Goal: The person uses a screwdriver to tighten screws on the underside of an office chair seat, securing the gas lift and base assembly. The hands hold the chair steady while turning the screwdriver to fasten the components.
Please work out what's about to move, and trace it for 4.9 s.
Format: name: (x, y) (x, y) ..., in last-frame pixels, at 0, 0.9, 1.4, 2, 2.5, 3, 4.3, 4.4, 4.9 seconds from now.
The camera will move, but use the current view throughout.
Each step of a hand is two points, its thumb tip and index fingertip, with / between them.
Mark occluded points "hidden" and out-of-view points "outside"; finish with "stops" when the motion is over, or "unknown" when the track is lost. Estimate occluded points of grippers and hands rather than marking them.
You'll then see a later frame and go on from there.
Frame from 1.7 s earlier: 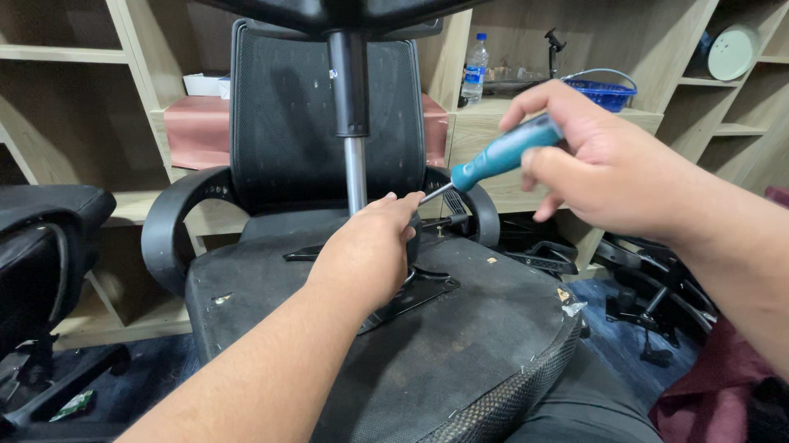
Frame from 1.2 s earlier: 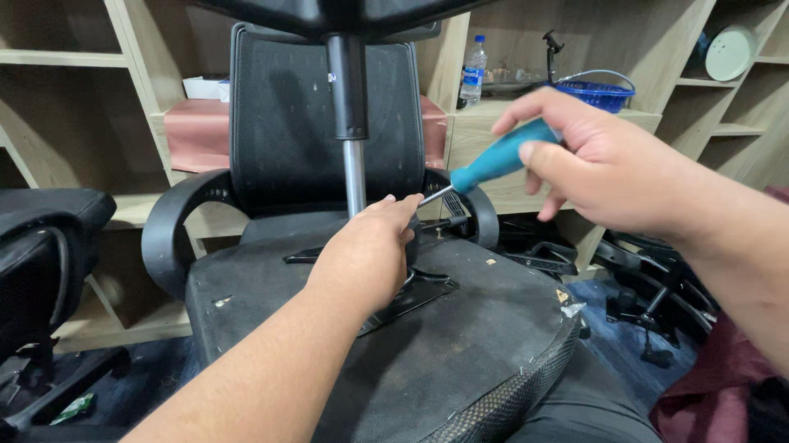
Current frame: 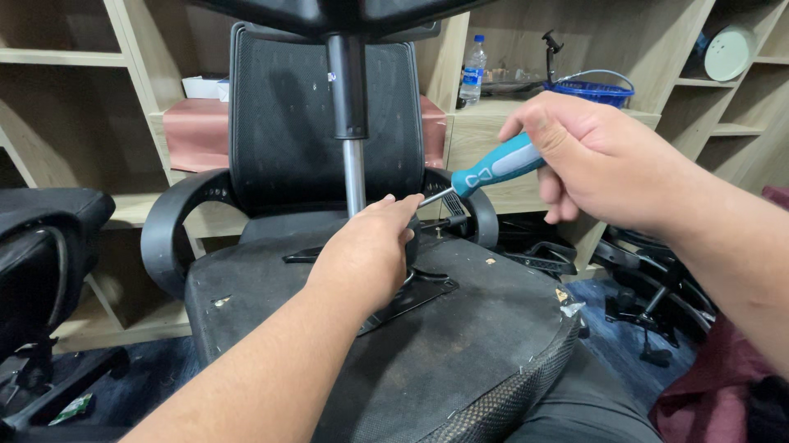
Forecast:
right hand: (530, 131)/(508, 137) (530, 128)/(504, 141) (520, 132)/(494, 133) (520, 137)/(501, 151) (523, 144)/(505, 151) (522, 162)/(500, 128) (525, 163)/(504, 134) (522, 168)/(500, 127) (518, 171)/(497, 127)

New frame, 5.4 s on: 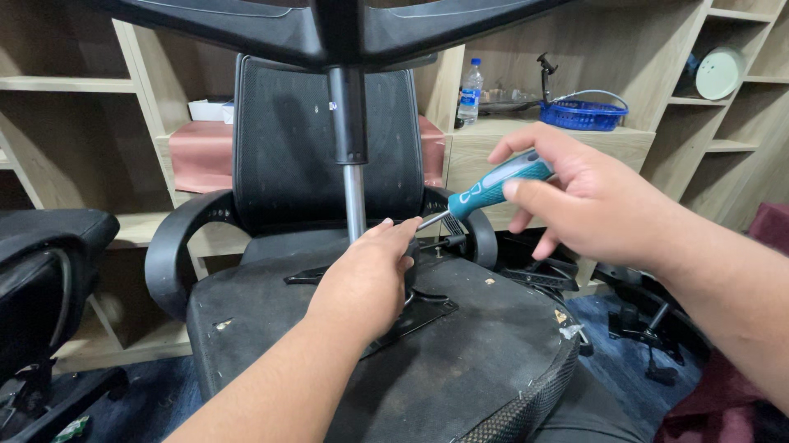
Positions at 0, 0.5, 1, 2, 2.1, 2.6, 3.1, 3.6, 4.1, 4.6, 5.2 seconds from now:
right hand: (507, 187)/(490, 166) (504, 190)/(491, 166) (510, 168)/(494, 166) (520, 192)/(492, 154) (515, 163)/(491, 158) (520, 188)/(505, 168) (507, 186)/(491, 152) (506, 193)/(482, 153) (515, 208)/(486, 159) (525, 213)/(489, 156) (515, 214)/(486, 161)

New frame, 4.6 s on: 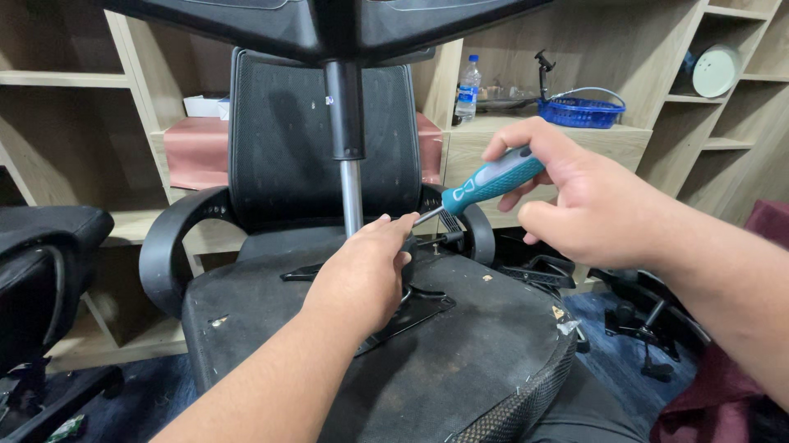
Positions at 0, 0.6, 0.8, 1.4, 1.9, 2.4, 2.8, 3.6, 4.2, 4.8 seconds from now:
teal-handled screwdriver: (477, 187) (478, 189) (481, 196) (480, 194) (481, 195) (483, 195) (484, 196) (487, 200) (482, 194) (483, 194)
right hand: (521, 208)/(485, 152) (511, 209)/(482, 157) (508, 171)/(486, 174) (505, 164)/(495, 175) (523, 159)/(494, 169) (511, 171)/(508, 146) (528, 201)/(495, 150) (508, 165)/(497, 153) (517, 198)/(492, 152) (523, 195)/(490, 147)

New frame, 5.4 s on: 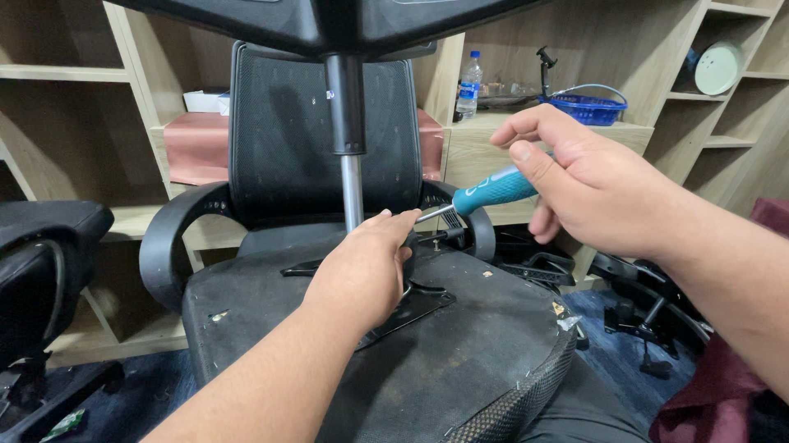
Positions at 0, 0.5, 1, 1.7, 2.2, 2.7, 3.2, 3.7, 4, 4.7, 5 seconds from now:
right hand: (522, 159)/(503, 149) (522, 168)/(502, 155) (524, 182)/(489, 141) (513, 182)/(494, 145) (520, 179)/(494, 160) (530, 196)/(489, 166) (518, 202)/(489, 160) (523, 175)/(502, 164) (507, 169)/(489, 155) (521, 183)/(485, 144) (518, 163)/(494, 151)

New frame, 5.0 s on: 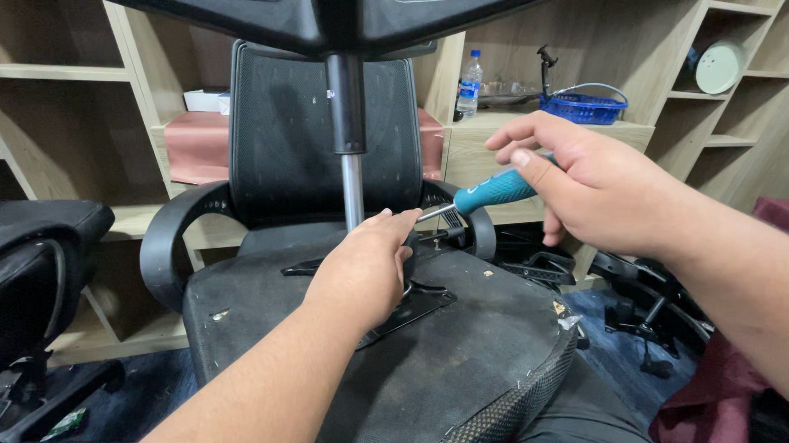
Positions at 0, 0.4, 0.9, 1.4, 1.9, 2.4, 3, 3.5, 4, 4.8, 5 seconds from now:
right hand: (518, 161)/(494, 148) (521, 161)/(498, 153) (524, 182)/(497, 148) (526, 193)/(494, 151) (512, 193)/(488, 157) (507, 181)/(492, 166) (508, 181)/(493, 151) (510, 183)/(489, 142) (512, 194)/(491, 144) (521, 185)/(499, 121) (505, 171)/(495, 131)

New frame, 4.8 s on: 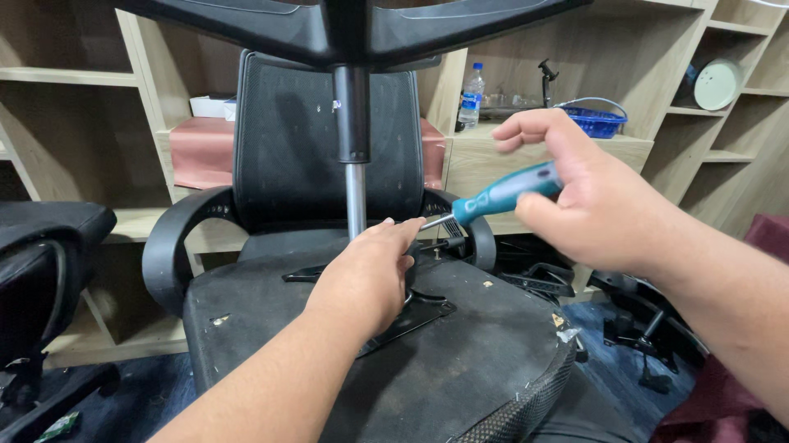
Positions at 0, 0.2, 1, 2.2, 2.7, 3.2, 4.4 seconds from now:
teal-handled screwdriver: (488, 201) (486, 205) (490, 183) (480, 184) (493, 191) (488, 189) (476, 198)
left hand: (398, 257)/(419, 223) (405, 255)/(420, 219) (413, 273)/(414, 210) (420, 291)/(404, 214) (416, 302)/(408, 219) (413, 305)/(406, 221) (388, 311)/(405, 220)
right hand: (525, 198)/(505, 135) (510, 184)/(501, 145) (524, 165)/(512, 132) (525, 182)/(503, 140) (513, 167)/(513, 152) (514, 162)/(522, 153) (502, 184)/(508, 172)

